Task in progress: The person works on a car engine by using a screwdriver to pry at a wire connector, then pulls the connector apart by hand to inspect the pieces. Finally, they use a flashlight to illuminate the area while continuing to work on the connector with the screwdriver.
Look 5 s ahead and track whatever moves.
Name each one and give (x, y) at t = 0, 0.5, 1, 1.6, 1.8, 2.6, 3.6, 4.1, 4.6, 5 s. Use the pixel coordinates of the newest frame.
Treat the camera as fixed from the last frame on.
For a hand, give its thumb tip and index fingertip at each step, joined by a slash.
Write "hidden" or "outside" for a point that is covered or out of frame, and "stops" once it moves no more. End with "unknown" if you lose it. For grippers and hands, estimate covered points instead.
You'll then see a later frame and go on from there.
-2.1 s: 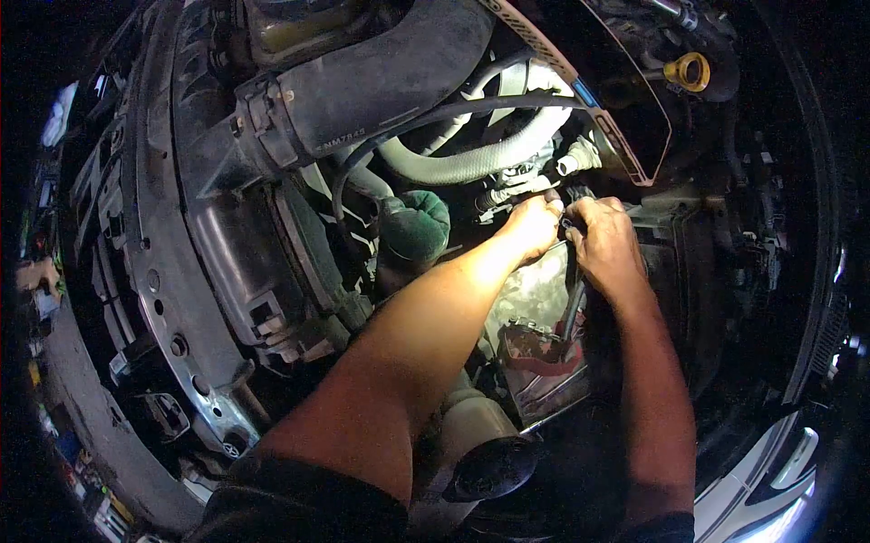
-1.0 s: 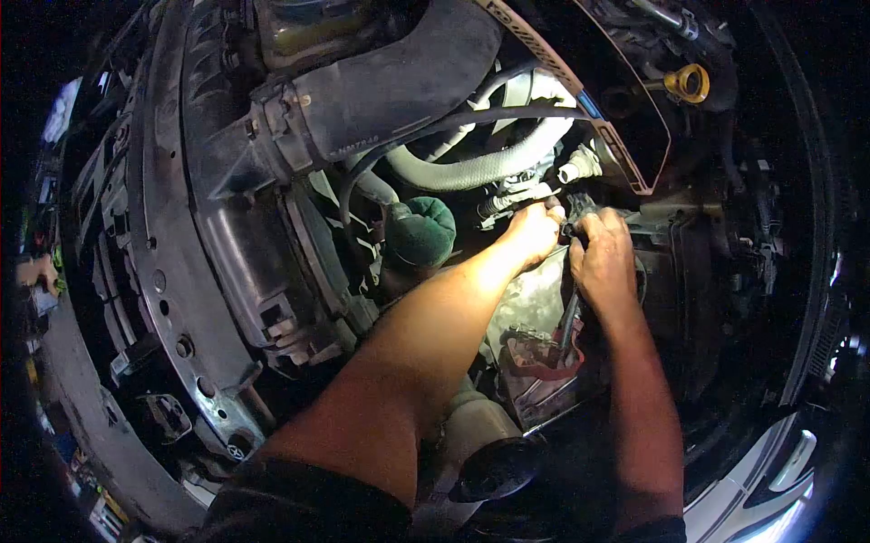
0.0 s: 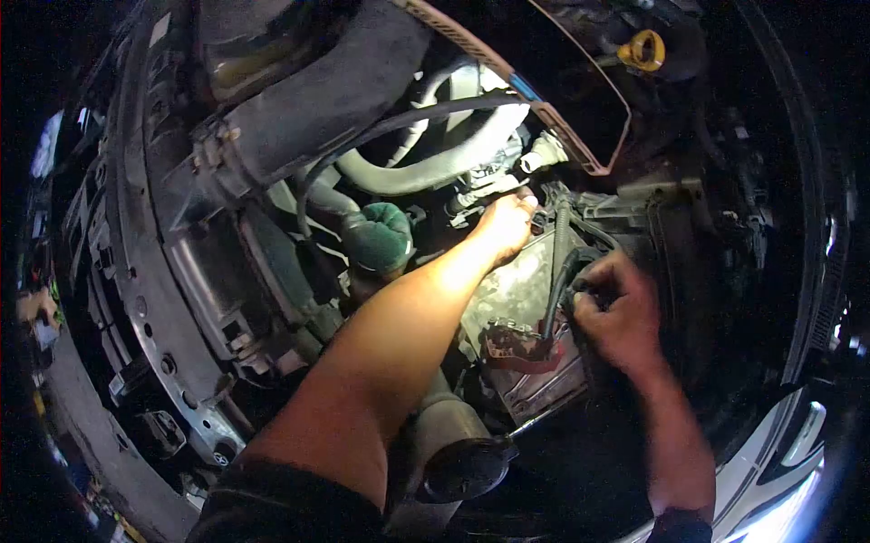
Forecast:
black connector plug with cable: (579, 285) (573, 265) (570, 258) (571, 258) (571, 255) (572, 256) stops
right hand: (581, 297)/(593, 279) (571, 278)/(573, 259) (567, 270)/(566, 252) (569, 269)/(567, 249) (569, 267)/(567, 247) stops

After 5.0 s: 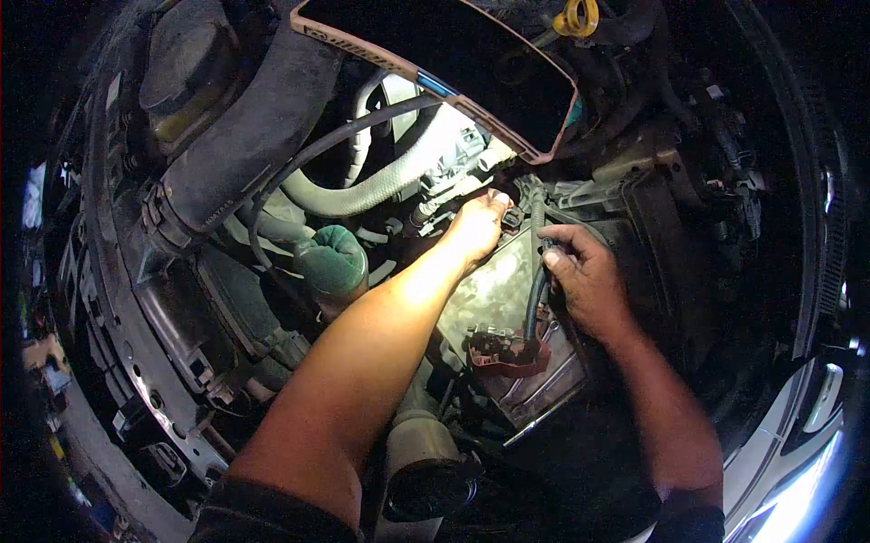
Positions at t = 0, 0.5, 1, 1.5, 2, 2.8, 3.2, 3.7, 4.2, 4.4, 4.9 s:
black connector plug with cable: (551, 244) (550, 248) (537, 233) (517, 216) stops
right hand: (550, 260)/(542, 238) (552, 261)/(544, 240) (539, 241)/(538, 221) (520, 224)/(518, 208) (520, 226)/(523, 209) stops

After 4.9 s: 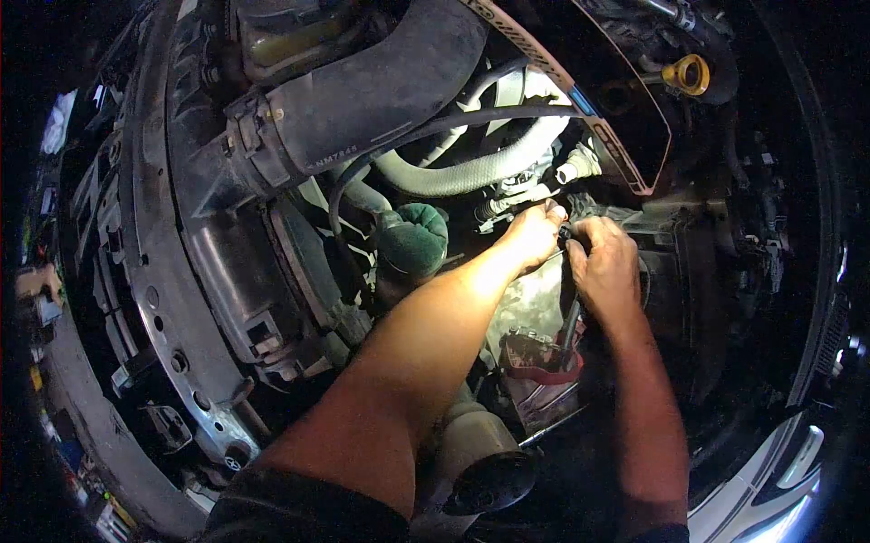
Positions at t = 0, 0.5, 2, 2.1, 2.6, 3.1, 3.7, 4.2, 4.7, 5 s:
black connector plug with cable: (574, 235) (573, 234) (572, 232) (573, 234) (572, 236) (574, 236) (572, 235) (572, 237) (610, 267) (615, 259)
right hand: (576, 244)/(579, 230) (572, 242)/(576, 231) (569, 241)/(575, 228) (570, 242)/(576, 228) (573, 242)/(576, 232) (574, 245)/(578, 227) (570, 244)/(578, 230) (568, 244)/(576, 231) (624, 251)/(623, 235) (619, 267)/(620, 241)

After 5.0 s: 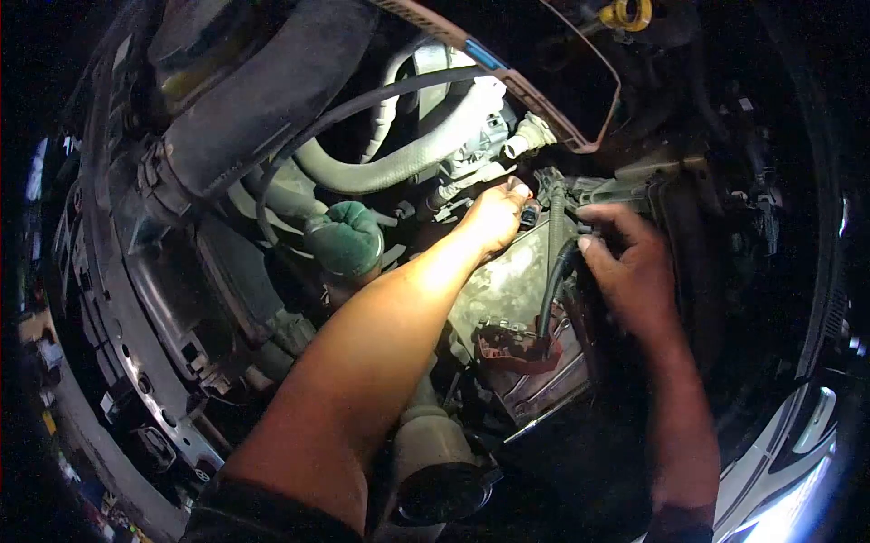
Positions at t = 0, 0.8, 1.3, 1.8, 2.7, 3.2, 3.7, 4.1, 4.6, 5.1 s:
black connector plug with cable: (583, 233) (576, 227) (577, 233) (580, 243) (580, 247) (578, 252) (578, 251) (579, 249) (549, 221) (534, 214)
right hand: (589, 242)/(586, 213) (587, 227)/(567, 214) (591, 230)/(562, 225) (599, 238)/(563, 235) (597, 244)/(566, 241) (597, 250)/(565, 243) (597, 251)/(565, 241) (597, 245)/(564, 241) (551, 233)/(552, 210) (532, 229)/(541, 216)

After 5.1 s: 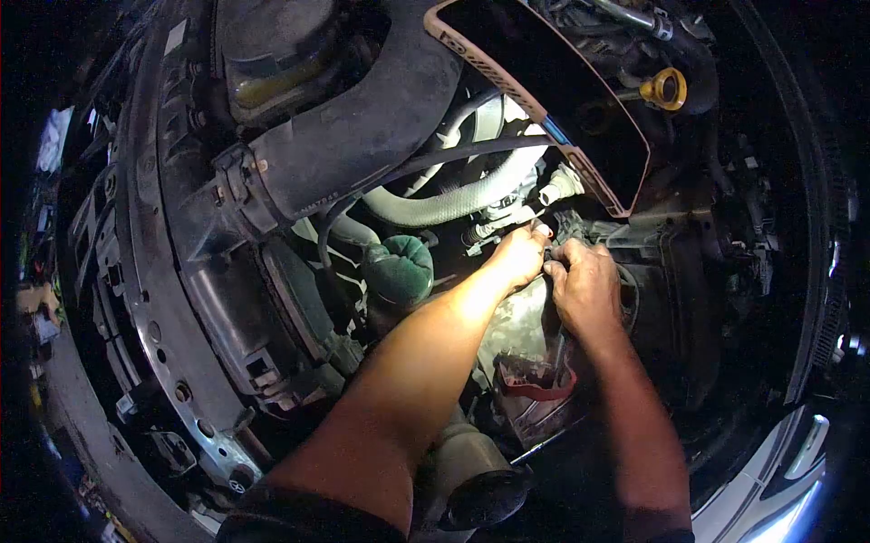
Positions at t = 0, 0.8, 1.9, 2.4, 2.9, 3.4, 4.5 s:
left hand: (544, 225)/(544, 239) (548, 224)/(547, 239) (548, 224)/(544, 239) (546, 224)/(544, 236) (547, 225)/(545, 237) (542, 222)/(547, 236) (527, 328)/(523, 315)
right hand: (553, 268)/(562, 256) (550, 262)/(557, 254) (556, 262)/(561, 252) (555, 261)/(562, 254) (554, 262)/(558, 254) (558, 262)/(556, 252) (564, 240)/(566, 235)

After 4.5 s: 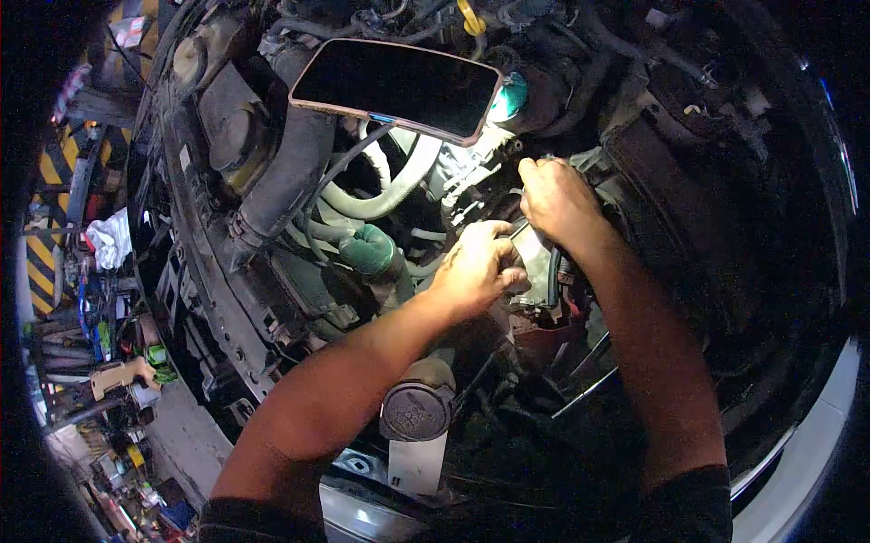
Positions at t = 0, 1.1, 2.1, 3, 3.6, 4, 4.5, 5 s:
black wire connector socket: hidden (527, 186) (531, 187) (544, 191) stops
left hand: (518, 275)/(512, 264) (537, 195)/(530, 178) (535, 199)/(531, 182) (534, 191)/(544, 189) (524, 171)/(545, 186) stops

